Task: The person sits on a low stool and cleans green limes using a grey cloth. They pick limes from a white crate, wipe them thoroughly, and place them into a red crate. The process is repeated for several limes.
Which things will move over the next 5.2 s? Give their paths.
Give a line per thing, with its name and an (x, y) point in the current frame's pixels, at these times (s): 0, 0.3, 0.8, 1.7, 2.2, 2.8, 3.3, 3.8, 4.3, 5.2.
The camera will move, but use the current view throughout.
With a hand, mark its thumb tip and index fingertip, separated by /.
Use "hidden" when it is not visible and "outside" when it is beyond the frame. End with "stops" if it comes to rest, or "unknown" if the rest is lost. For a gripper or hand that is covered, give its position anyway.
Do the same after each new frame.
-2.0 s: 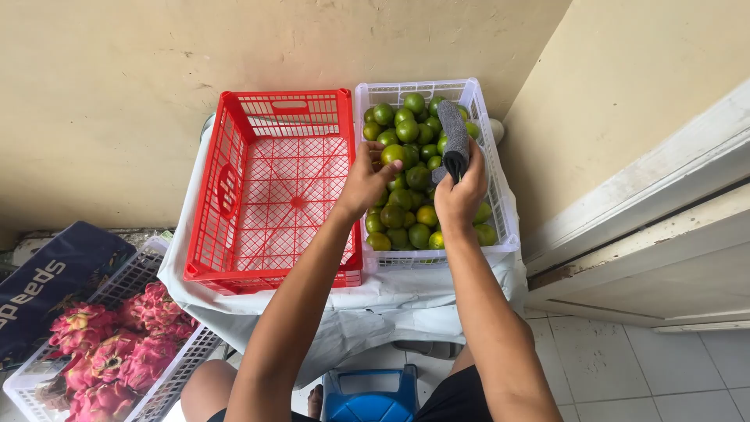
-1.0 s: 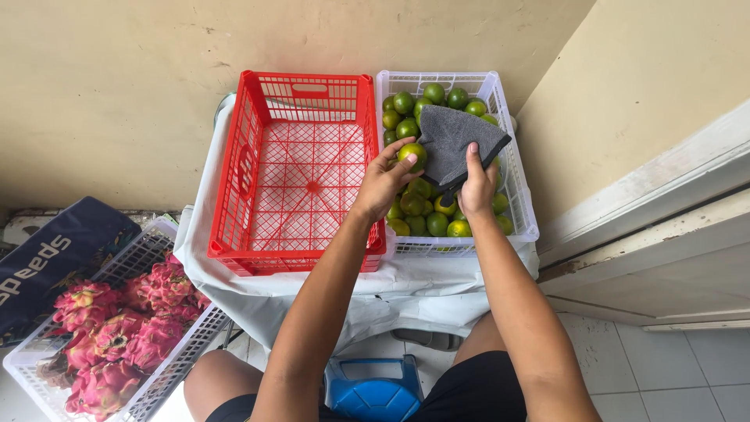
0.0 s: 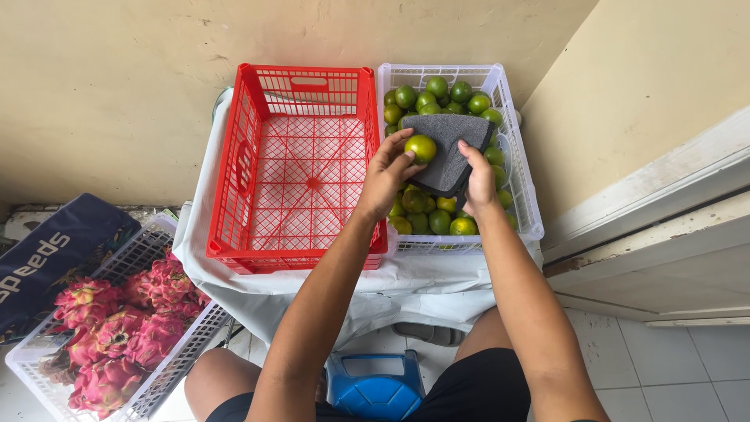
left hand: (414, 153)/(412, 129) (395, 146)/(403, 127) (412, 153)/(416, 133) (416, 155)/(410, 132) (419, 162)/(412, 148) (418, 163)/(411, 150) (416, 157)/(412, 140) (410, 151)/(411, 133) (429, 163)/(426, 139) (411, 151)/(412, 134)
right hand: (455, 139)/(452, 135) (458, 136)/(455, 137) (448, 141)/(441, 142) (424, 154)/(432, 135) (430, 160)/(444, 133) (427, 164)/(440, 137) (438, 155)/(442, 134) (456, 151)/(465, 133) (435, 154)/(438, 136) (444, 149)/(436, 156)

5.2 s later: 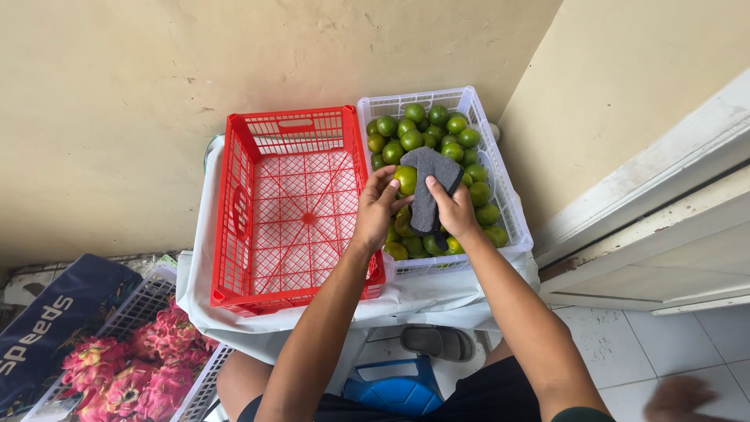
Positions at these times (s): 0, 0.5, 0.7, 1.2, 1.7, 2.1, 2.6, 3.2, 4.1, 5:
grey cloth: (431, 182) (431, 180) (429, 181) (425, 183) (401, 184) (423, 174) (418, 183) (410, 183) (422, 175) (425, 177)
left hand: (396, 180)/(395, 164) (405, 180)/(405, 165) (399, 176)/(402, 165) (414, 190)/(406, 172) (405, 186)/(397, 173) (409, 185)/(397, 165) (413, 186)/(405, 170) (413, 186)/(401, 161) (412, 188)/(397, 170) (415, 198)/(390, 167)
right hand: (427, 175)/(421, 182) (429, 175)/(422, 172) (428, 176)/(420, 181) (412, 189)/(413, 160) (396, 192)/(384, 168) (420, 164)/(417, 163) (415, 181)/(405, 158) (404, 192)/(395, 168) (420, 175)/(416, 166) (423, 175)/(421, 169)

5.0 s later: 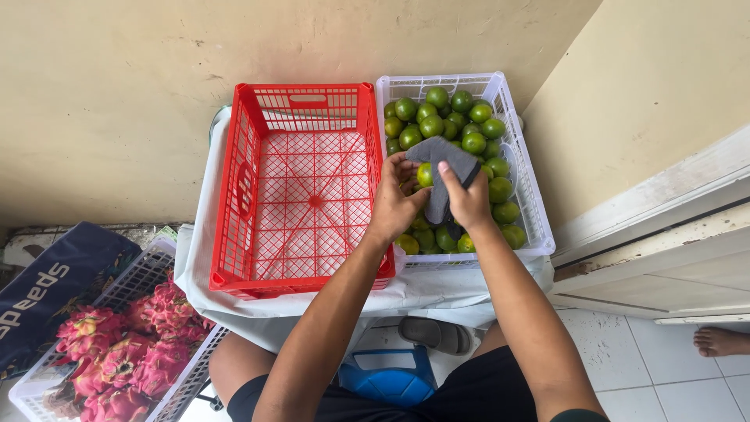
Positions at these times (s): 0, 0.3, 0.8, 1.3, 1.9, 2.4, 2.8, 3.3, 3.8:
grey cloth: (444, 169) (457, 163) (433, 178) (459, 173) (428, 176) (459, 168) (446, 174) (457, 165) (443, 183)
yellow-green lime: (427, 175) (433, 173) (436, 173) (440, 174) (404, 178) (439, 176) (426, 172) (432, 168) (418, 178)
left hand: (432, 191)/(407, 155) (435, 186)/(425, 159) (430, 185)/(421, 162) (437, 185)/(430, 156) (425, 178)/(418, 159) (442, 187)/(441, 166) (431, 187)/(418, 158) (430, 185)/(424, 154) (435, 186)/(424, 160)
right hand: (442, 167)/(440, 160) (455, 144)/(460, 152) (430, 188)/(420, 165) (454, 144)/(451, 150) (422, 178)/(418, 155) (450, 146)/(454, 153) (428, 180)/(427, 147) (454, 160)/(451, 146) (437, 185)/(420, 159)

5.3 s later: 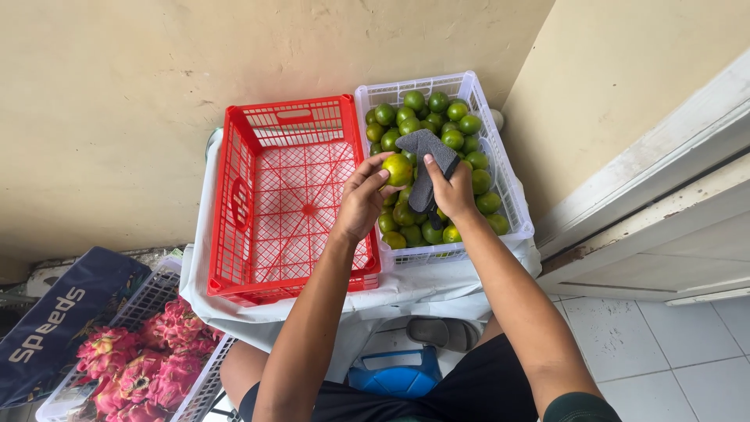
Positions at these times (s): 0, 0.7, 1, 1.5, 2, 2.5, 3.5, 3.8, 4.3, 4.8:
grey cloth: (428, 163) (324, 200) (275, 204) (273, 257) (280, 255) (416, 137) (463, 164) (448, 169) (372, 160) (408, 155)
yellow-green lime: (397, 170) (301, 204) (255, 219) (257, 267) hidden hidden (262, 281) stops
green lime: hidden hidden hidden hidden hidden hidden (412, 186) (386, 169) (393, 172) (401, 175)
left hand: (388, 169)/(392, 150) (300, 197)/(299, 187) (247, 213)/(253, 208) (197, 235)/(192, 224) (215, 247)/(210, 230) (238, 233)/(230, 220) (415, 202)/(404, 175) (396, 187)/(377, 154) (396, 185)/(383, 166) (408, 186)/(400, 157)
right hand: (428, 158)/(424, 169) (317, 233)/(302, 179) (272, 232)/(256, 191) (265, 280)/(254, 247) (263, 278)/(265, 252) (394, 144)/(409, 116) (454, 161)/(472, 144) (442, 176)/(453, 157) (374, 170)/(372, 153) (412, 137)/(400, 153)

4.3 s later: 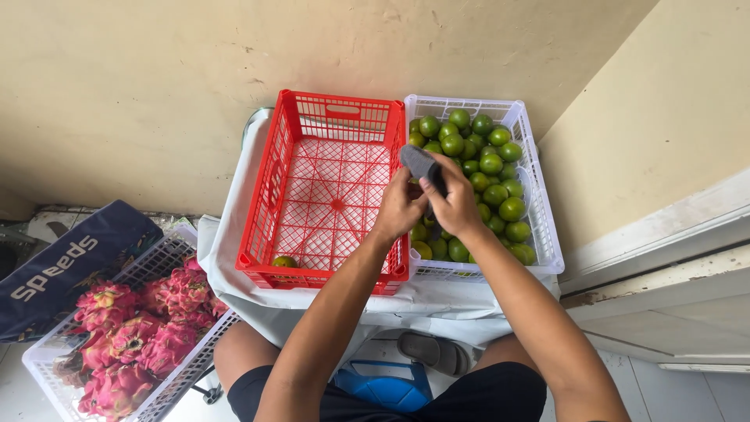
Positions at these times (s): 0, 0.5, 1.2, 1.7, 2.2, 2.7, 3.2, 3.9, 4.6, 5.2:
grey cloth: (422, 165) (454, 168) (455, 171) (438, 172) (439, 172) (458, 170) (457, 176) (461, 167) (447, 174) (458, 170)
left hand: (433, 194)/(425, 174) (448, 198)/(446, 168) (446, 197)/(448, 171) (439, 192)/(433, 164) (437, 189)/(434, 165) (444, 189)/(442, 163) (446, 195)/(442, 166) (447, 186)/(430, 166) stops
right hand: (422, 176)/(422, 159) (463, 151)/(446, 164) (464, 158)/(451, 164) (437, 186)/(431, 171) (442, 184)/(434, 161) (457, 157)/(460, 167) (467, 164)/(454, 166) (468, 168)/(464, 162) (449, 181)/(442, 161) (460, 165)/(455, 165)

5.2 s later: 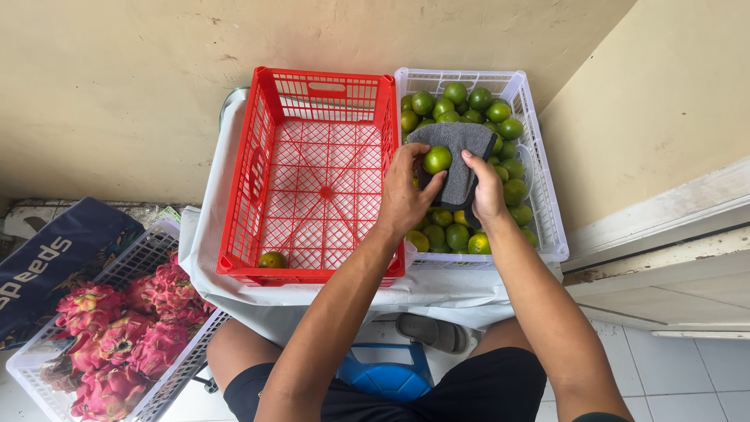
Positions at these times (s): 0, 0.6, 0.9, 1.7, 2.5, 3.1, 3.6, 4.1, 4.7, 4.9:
grey cloth: (457, 154) (460, 153) (465, 152) (456, 158) (437, 158) (458, 158) (465, 151) (462, 153) (458, 157) (457, 158)
green lime: (437, 159) (438, 163) (445, 158) (439, 161) (438, 163) (438, 164) (428, 154) (350, 163) hidden hidden
left hand: (442, 172)/(425, 149) (445, 173)/(431, 156) (443, 173)/(446, 147) (445, 173)/(432, 148) (441, 177)/(421, 147) (443, 178)/(432, 151) (438, 168)/(416, 140) (362, 174)/(344, 149) (282, 230)/(285, 227) (278, 226)/(279, 228)
right hand: (460, 148)/(454, 148) (458, 156)/(454, 156) (468, 148)/(465, 144) (447, 156)/(445, 153) (440, 177)/(429, 152) (456, 171)/(453, 159) (464, 141)/(472, 144) (458, 143)/(467, 146) (452, 153)/(463, 149) (453, 154)/(463, 149)

